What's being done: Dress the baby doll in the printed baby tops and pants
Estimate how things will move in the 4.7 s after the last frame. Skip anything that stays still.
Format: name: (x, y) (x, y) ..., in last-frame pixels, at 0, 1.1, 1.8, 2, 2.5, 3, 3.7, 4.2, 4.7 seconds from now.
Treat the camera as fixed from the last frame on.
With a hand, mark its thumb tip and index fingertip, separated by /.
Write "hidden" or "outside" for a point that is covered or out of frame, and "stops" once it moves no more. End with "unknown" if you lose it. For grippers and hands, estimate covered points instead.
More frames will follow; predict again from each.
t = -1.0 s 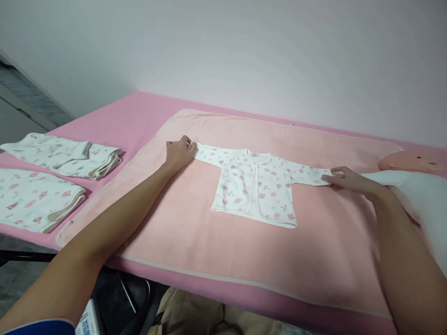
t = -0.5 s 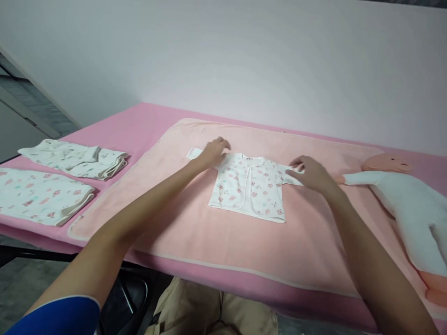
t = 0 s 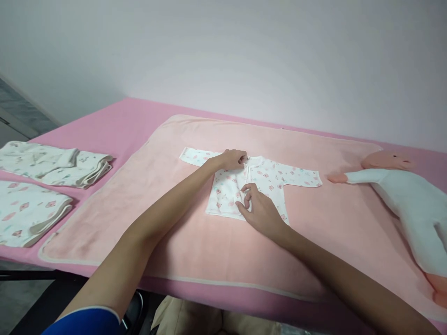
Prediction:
white printed baby top: (250, 183) (248, 187) (237, 183) (239, 186) (245, 185) (256, 189) (255, 198) (250, 192) (248, 189)
left hand: (239, 169)/(241, 165) (244, 167)/(239, 167) (217, 159)/(221, 154) (222, 159)/(224, 154) (235, 181)/(235, 165) (258, 175)/(253, 165) (278, 170)/(278, 167) (273, 171)/(269, 162) (262, 156)/(263, 156)
right hand: (240, 204)/(242, 194) (239, 210)/(232, 210) (189, 201)/(181, 194) (188, 219)/(178, 200) (236, 219)/(232, 211) (249, 211)/(255, 210) (320, 211)/(321, 210) (295, 236)/(281, 215) (294, 238)/(280, 216)

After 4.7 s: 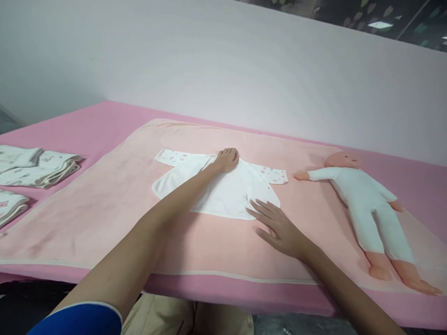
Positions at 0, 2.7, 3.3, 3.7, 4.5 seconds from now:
white printed baby top: (221, 188) (221, 188) (221, 188) (221, 188) (200, 190)
baby doll with white body: (363, 195) (354, 193) (227, 175) stops
left hand: (237, 157)/(238, 158) (291, 169)/(285, 163) (187, 157)/(186, 153) (185, 163)/(187, 155) (206, 167)/(199, 164)
right hand: (257, 230)/(246, 210) (371, 180)/(369, 168) (252, 164)/(256, 156) (242, 164)/(238, 150) (206, 152)/(216, 155)

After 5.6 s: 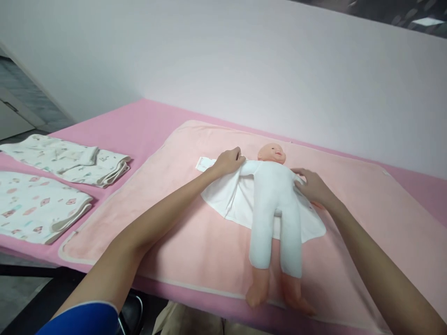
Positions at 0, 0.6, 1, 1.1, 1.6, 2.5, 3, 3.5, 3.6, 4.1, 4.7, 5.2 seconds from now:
white printed baby top: (241, 197) (236, 195) (233, 173) (234, 174) (286, 204) (264, 190) (267, 189) (267, 197) (267, 197) (265, 187) (269, 181) (270, 181)
baby doll with white body: (275, 197) (264, 191) (261, 196) (257, 197) (256, 197) (264, 199) stops
left hand: (242, 157)/(238, 160) (256, 157)/(254, 156) (307, 188)/(297, 183) (306, 183)/(295, 179) (305, 182)/(289, 178) (224, 181)/(214, 176) (263, 213)/(258, 202) (230, 220)/(229, 211) (225, 209)/(226, 198) (235, 169)/(228, 160) (215, 159)/(220, 154) (228, 149)/(226, 147)
right hand: (292, 181)/(287, 171) (287, 184)/(286, 180) (281, 194)/(278, 196) (282, 192)/(281, 195) (304, 184)/(307, 186) (310, 217)/(316, 216) (280, 219)/(281, 216) (305, 241)/(299, 237) (309, 232)/(303, 222) (304, 186)/(306, 183) (324, 192)/(320, 182) (319, 186)/(317, 182)

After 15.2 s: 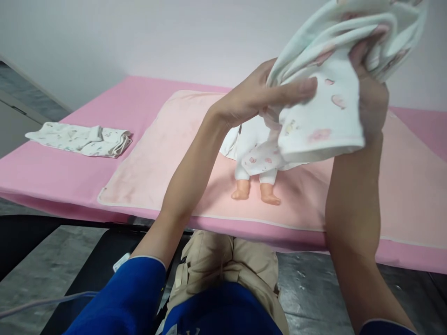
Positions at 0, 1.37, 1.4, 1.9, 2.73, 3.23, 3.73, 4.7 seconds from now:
pink-printed white baby pants: (325, 98) (278, 226) (276, 226) (263, 196) (260, 187) (262, 183) (264, 180) (263, 184)
left hand: (302, 77)/(312, 76) (274, 243)/(281, 202) (272, 242)/(279, 199) (241, 186)/(241, 189) (241, 173)/(240, 174) (253, 170)/(240, 163) (264, 159)/(264, 151) (270, 169)/(266, 165)
right hand: (306, 74)/(280, 78) (285, 260)/(265, 206) (280, 267)/(260, 202) (256, 189)/(261, 175) (252, 182)/(253, 175) (262, 172)/(264, 161) (275, 154)/(273, 149) (266, 156)/(272, 167)

